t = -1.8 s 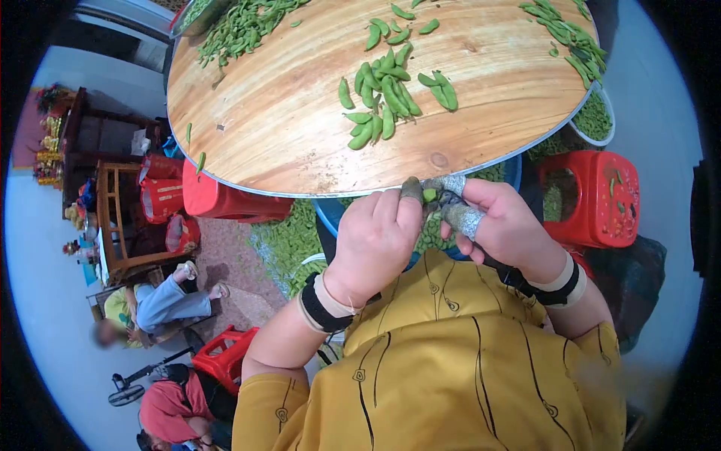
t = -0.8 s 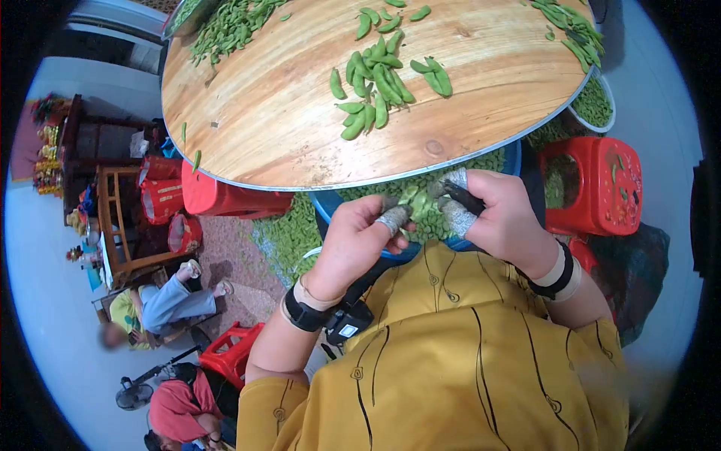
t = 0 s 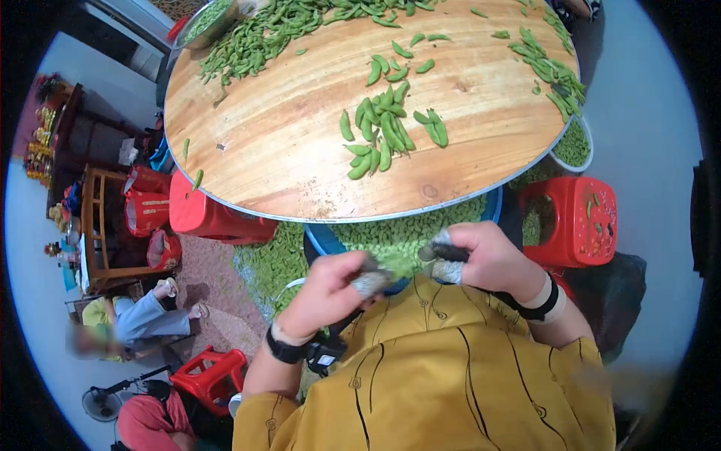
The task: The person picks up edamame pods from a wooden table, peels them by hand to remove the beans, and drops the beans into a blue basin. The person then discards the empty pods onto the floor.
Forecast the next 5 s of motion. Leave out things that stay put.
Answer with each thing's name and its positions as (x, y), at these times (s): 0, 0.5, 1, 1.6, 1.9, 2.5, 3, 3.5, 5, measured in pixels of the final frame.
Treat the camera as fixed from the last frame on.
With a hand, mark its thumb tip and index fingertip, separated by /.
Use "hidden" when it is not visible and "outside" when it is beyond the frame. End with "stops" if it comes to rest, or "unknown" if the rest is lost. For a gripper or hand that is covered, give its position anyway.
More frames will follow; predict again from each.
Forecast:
green edamame pod: (422, 117) (421, 104) (429, 176) (432, 198) (436, 204) (448, 210) (436, 237) hidden hidden
green edamame pod: (439, 129) (439, 129) (439, 129) (439, 129) (439, 129) (439, 129) (439, 129) (446, 132) (451, 201)
small black peeling blade: (448, 253) (424, 108) (460, 168) (462, 205) (464, 207) (464, 218) (464, 228) (453, 134) hidden
left hand: (380, 281)/(382, 281) (337, 283)/(320, 277) (407, 202)/(423, 187) (422, 218)/(432, 207) (417, 219)/(424, 208) (437, 211)/(448, 208) (434, 231)/(436, 246) (360, 280)/(343, 268) (439, 217)/(449, 219)
right hand: (434, 268)/(436, 257) (425, 118)/(430, 113) (440, 183)/(440, 175) (469, 226)/(441, 194) (466, 223)/(436, 191) (468, 223)/(445, 204) (453, 240)/(446, 221) (455, 149)/(457, 135) (469, 216)/(443, 197)

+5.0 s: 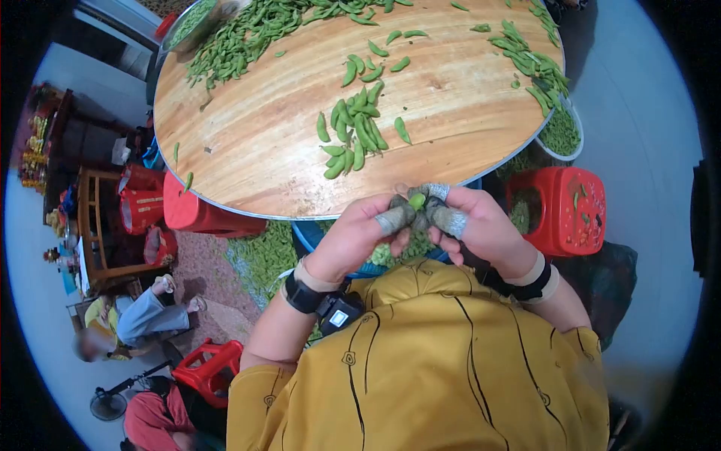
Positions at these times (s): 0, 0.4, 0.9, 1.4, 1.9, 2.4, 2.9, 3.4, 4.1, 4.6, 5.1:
green edamame pod: (417, 201) (408, 200) (413, 220) (399, 219) (410, 225) (415, 224) (409, 222) hidden hidden hidden hidden
green edamame pod: (402, 131) (402, 131) (402, 131) (402, 131) (402, 131) (402, 131) (402, 131) (402, 131) (398, 187) (398, 206) (396, 226)
small black peeling blade: hidden (434, 208) (440, 213) (432, 214) (439, 205) (444, 206) (439, 219) (418, 209) (419, 176) (421, 210) hidden
left hand: (406, 215)/(417, 216) (394, 220)/(393, 212) (399, 234)/(408, 235) (383, 236)/(392, 208) (401, 222)/(412, 205) (397, 235)/(412, 233) (401, 242)/(408, 241) (311, 281)/(302, 279) (384, 213)/(397, 206) (384, 226)/(395, 214) (376, 235)/(386, 231)
right hand: (433, 215)/(409, 197) (430, 220)/(408, 207) (422, 226)/(418, 205) (418, 231)/(415, 224) (421, 219)/(414, 222) (428, 223)/(419, 220) (424, 245)/(416, 233) (407, 223)/(412, 207) (399, 193)/(396, 196) (418, 225)/(394, 196) (418, 232)/(392, 220)

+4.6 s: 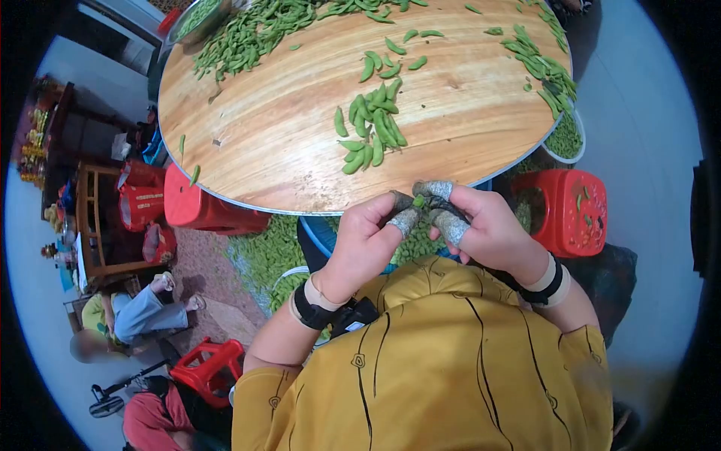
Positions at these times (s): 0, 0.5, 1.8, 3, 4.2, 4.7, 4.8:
green edamame pod: (419, 202) (420, 221) (413, 202) (441, 228) (441, 233) (444, 244) hidden
small black peeling blade: (445, 206) hidden hidden (470, 222) (461, 232) (464, 243) (457, 240)
left hand: (406, 221)/(417, 210) (404, 230)/(414, 226) (405, 208)/(410, 200) (433, 233)/(433, 226) (432, 227)/(435, 228) (428, 248)/(429, 241) (399, 257)/(397, 248)
right hand: (442, 220)/(418, 192) (447, 227)/(420, 215) (437, 218)/(419, 209) (467, 234)/(470, 220) (459, 255)/(457, 245) (460, 258)/(464, 244) (452, 250)/(458, 241)

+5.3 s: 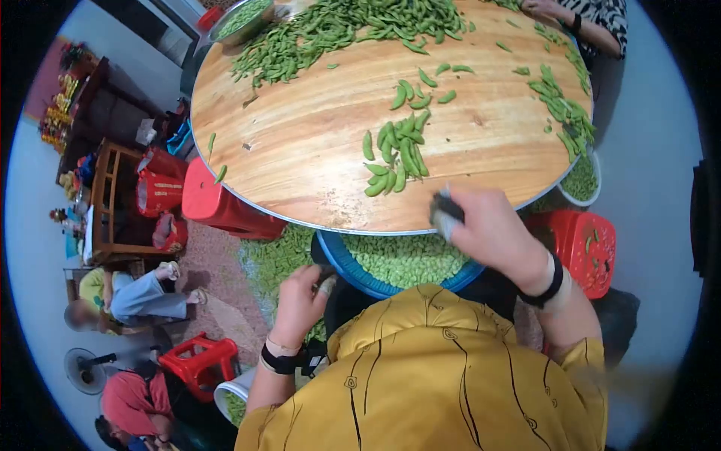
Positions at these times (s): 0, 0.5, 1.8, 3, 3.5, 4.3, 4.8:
green edamame pod: hidden (417, 133) (440, 232) (428, 290) (424, 253) (416, 248) (421, 271)
small black peeling blade: (447, 206) (427, 128) hidden (454, 265) (449, 261) (441, 255) (450, 255)
left hand: (328, 285)/(327, 273) (367, 229)/(374, 208) (423, 248)/(431, 252) (414, 292)/(420, 299) (401, 270)/(418, 261) (399, 262)/(395, 261) (409, 285)/(407, 284)
right hand: (438, 218)/(444, 205) (421, 144)/(430, 142) (457, 240)/(433, 225) (439, 284)/(438, 266) (438, 265)/(440, 246) (444, 266)/(446, 248) (429, 275)/(434, 271)

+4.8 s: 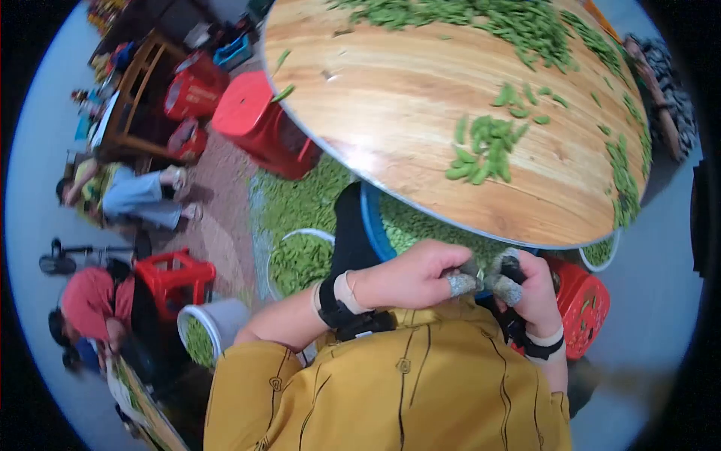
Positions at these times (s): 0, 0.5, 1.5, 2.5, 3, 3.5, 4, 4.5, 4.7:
green edamame pod: (481, 274) (366, 222) (404, 112) (405, 117) (388, 112) (357, 131) (390, 96) (421, 84) (419, 79)
small black peeling blade: (511, 268) (482, 264) (506, 79) (503, 46) (503, 67) (407, 105) (536, 189) (558, 206) (562, 207)
left hand: (468, 284)/(464, 282) (353, 241)/(346, 241) (389, 119)/(380, 123) (390, 135)/(382, 133) (372, 135)/(370, 132) (346, 153)/(345, 153) (375, 114)/(370, 117) (411, 89)/(394, 93) (416, 87)/(395, 88)
right hand: (487, 280)/(490, 278) (471, 273)/(472, 265) (502, 93)/(513, 97) (499, 59)/(510, 58) (502, 81)/(510, 85) (411, 116)/(415, 106) (521, 199)/(520, 176) (549, 215)/(548, 196) (553, 213)/(553, 195)

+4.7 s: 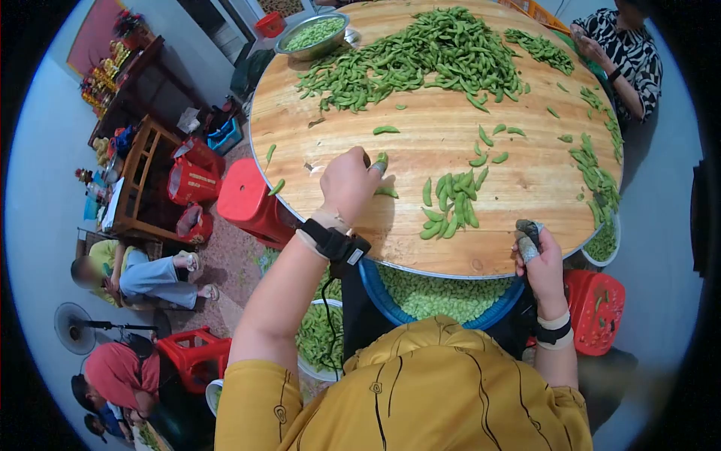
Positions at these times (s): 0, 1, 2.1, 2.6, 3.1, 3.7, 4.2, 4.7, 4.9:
green edamame pod: (382, 159) (388, 137) (384, 141) (383, 142) (384, 142) (384, 139) (384, 137) (361, 151) (383, 187)
left hand: (381, 168)/(364, 172) (388, 143)/(377, 143) (423, 172)/(402, 154) (417, 167)/(407, 171) (423, 168)/(403, 161) (412, 152)/(404, 154) (390, 143)/(370, 132) (359, 157)/(357, 154) (375, 187)/(374, 179)

